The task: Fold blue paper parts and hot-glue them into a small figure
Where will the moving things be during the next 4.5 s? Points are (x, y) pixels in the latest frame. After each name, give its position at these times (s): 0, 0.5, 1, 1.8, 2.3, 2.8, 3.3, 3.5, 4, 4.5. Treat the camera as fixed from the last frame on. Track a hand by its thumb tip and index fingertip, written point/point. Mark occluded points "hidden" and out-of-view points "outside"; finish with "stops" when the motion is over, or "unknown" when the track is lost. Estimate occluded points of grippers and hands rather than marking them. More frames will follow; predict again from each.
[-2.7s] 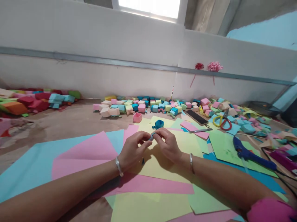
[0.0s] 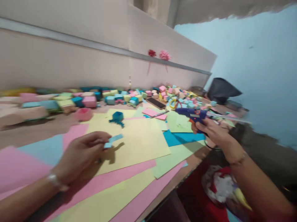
blue hot glue gun: (194, 115) (149, 149) (145, 149) (140, 152) (142, 154) (142, 154) (142, 154) (142, 154) (143, 155) (183, 129)
small light blue paper piece: (113, 141) (116, 148) (116, 151) (115, 152) (115, 153) (116, 154) (117, 154) (117, 155) (117, 155) (119, 148)
left hand: (106, 143)/(108, 143) (108, 154)/(109, 156) (107, 156)/(112, 157) (111, 156)/(113, 159) (113, 158)/(113, 160) (112, 160)/(113, 160) (113, 158)/(113, 160) (112, 160)/(113, 160) (112, 159)/(114, 160) (115, 153)/(116, 147)
right hand: (194, 124)/(193, 130) (157, 162)/(153, 160) (152, 160)/(148, 163) (145, 163)/(148, 167) (147, 164)/(146, 163) (148, 164)/(146, 165) (148, 164)/(147, 166) (147, 164)/(148, 167) (148, 166)/(147, 167) (171, 143)/(175, 138)

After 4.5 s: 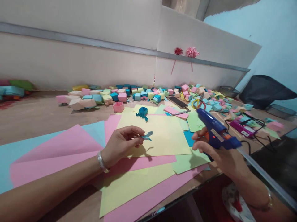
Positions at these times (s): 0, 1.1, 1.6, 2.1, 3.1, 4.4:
blue hot glue gun: (215, 128) (167, 132) (166, 135) (162, 140) (165, 134) (178, 150)
small light blue paper piece: (147, 136) (151, 146) (147, 151) (149, 155) (152, 147) (149, 140)
left hand: (144, 140)/(144, 135) (150, 151)/(151, 150) (149, 153)/(149, 157) (149, 158)/(147, 163) (149, 151)/(153, 152) (146, 147)/(149, 144)
right hand: (197, 140)/(201, 137) (155, 146)/(158, 142) (155, 148)/(157, 143) (156, 153)/(156, 149) (154, 151)/(155, 151) (175, 154)/(182, 159)

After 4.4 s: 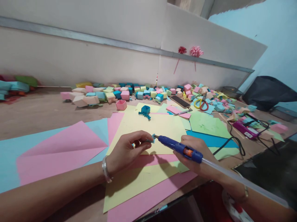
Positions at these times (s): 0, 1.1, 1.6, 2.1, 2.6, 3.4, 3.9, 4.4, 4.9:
blue hot glue gun: (181, 149) (187, 130) (173, 131) (173, 132) (171, 136) (169, 137) (197, 132) (232, 125) (200, 120)
small light blue paper piece: (152, 138) (155, 140) (155, 144) (155, 148) (154, 153) (155, 157) (154, 152) (153, 147) (147, 136)
left hand: (150, 145)/(152, 142) (151, 146)/(154, 145) (153, 149)/(154, 139) (153, 151)/(155, 141) (157, 154)/(156, 146) (154, 158)/(159, 159) unknown
right hand: (178, 153)/(186, 158) (173, 143)/(180, 140) (157, 147)/(160, 140) (159, 146)/(163, 143) (159, 148)/(162, 144) (160, 154)/(163, 149) (191, 145)/(197, 140) (238, 132)/(233, 127) (198, 128)/(196, 125)

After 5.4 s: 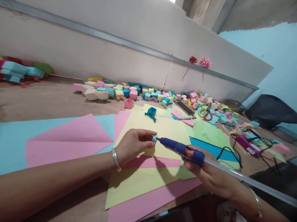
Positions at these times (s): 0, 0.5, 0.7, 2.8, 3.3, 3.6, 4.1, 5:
blue hot glue gun: (184, 151) (184, 153) (185, 154) hidden (224, 142) stops
small light blue paper piece: (155, 139) (154, 142) (155, 143) (144, 122) (142, 123) (146, 125) (143, 125) (142, 125)
teal folded paper box: (152, 112) (152, 112) (152, 112) (152, 112) (156, 104) (157, 119) (153, 126) (153, 126)
left hand: (157, 145)/(157, 135) (156, 146)/(157, 141) (154, 146)/(158, 141) (148, 125)/(144, 121) (144, 127)/(144, 120) (147, 129)/(145, 124) (144, 127)/(144, 121) (140, 129)/(145, 122)
right hand: (184, 163)/(186, 165) (185, 165)/(191, 172) (185, 164)/(191, 173) unknown

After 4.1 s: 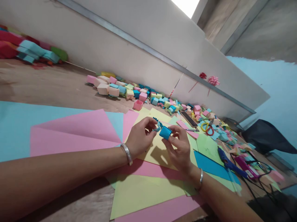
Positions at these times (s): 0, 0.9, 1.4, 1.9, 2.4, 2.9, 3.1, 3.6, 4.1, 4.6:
small light blue paper piece: (157, 129) (156, 130) (153, 134) (160, 132) (168, 130) (170, 131) (170, 133) (174, 142) (169, 150) (172, 150)
teal folded paper box: (165, 133) (164, 132) (163, 134) (167, 130) (171, 130) (172, 130) (172, 130) (169, 134) (164, 142) (166, 141)
left hand: (156, 132)/(157, 126) (153, 133)/(159, 127) (155, 136)/(161, 132) (157, 137)/(163, 132) (161, 138)/(169, 130) (156, 136)/(169, 128) (155, 136)/(168, 128) (145, 133)/(157, 124) stops
right hand: (166, 139)/(162, 138) (164, 139)/(160, 138) (164, 140)/(159, 136) (164, 138)/(162, 133) (166, 137)/(163, 131) (166, 138)/(164, 133) (167, 138)/(165, 134) (174, 136)/(171, 138) (173, 143)/(166, 143) (180, 130)/(172, 127)

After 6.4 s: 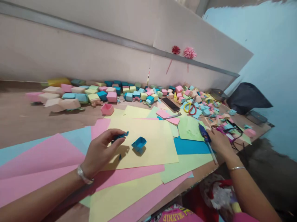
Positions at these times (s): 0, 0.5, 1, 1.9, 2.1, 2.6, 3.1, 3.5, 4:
blue hot glue gun: (205, 134) (206, 133) (203, 150) (166, 150) (166, 152) (164, 151) (166, 148) (185, 135) (205, 134)
teal zigzag paper strip: (120, 136) (118, 136) (117, 142) (114, 143) (114, 143) (115, 142) (116, 142) (123, 140) (133, 137)
left hand: (125, 138)/(123, 134) (125, 136)/(125, 135) (129, 141)/(131, 141) (130, 143)/(131, 143) (129, 144)/(131, 142) (130, 143)/(131, 143) (130, 144)/(131, 143) (131, 144)/(131, 144) (131, 143)/(128, 142)
right hand: (212, 137)/(207, 131) (213, 138)/(211, 131) (195, 166)/(190, 153) (166, 162)/(162, 152) (166, 162)/(162, 153) (164, 161)/(160, 155) (164, 157)/(163, 159) (183, 142)/(182, 136) (209, 139)/(205, 130)

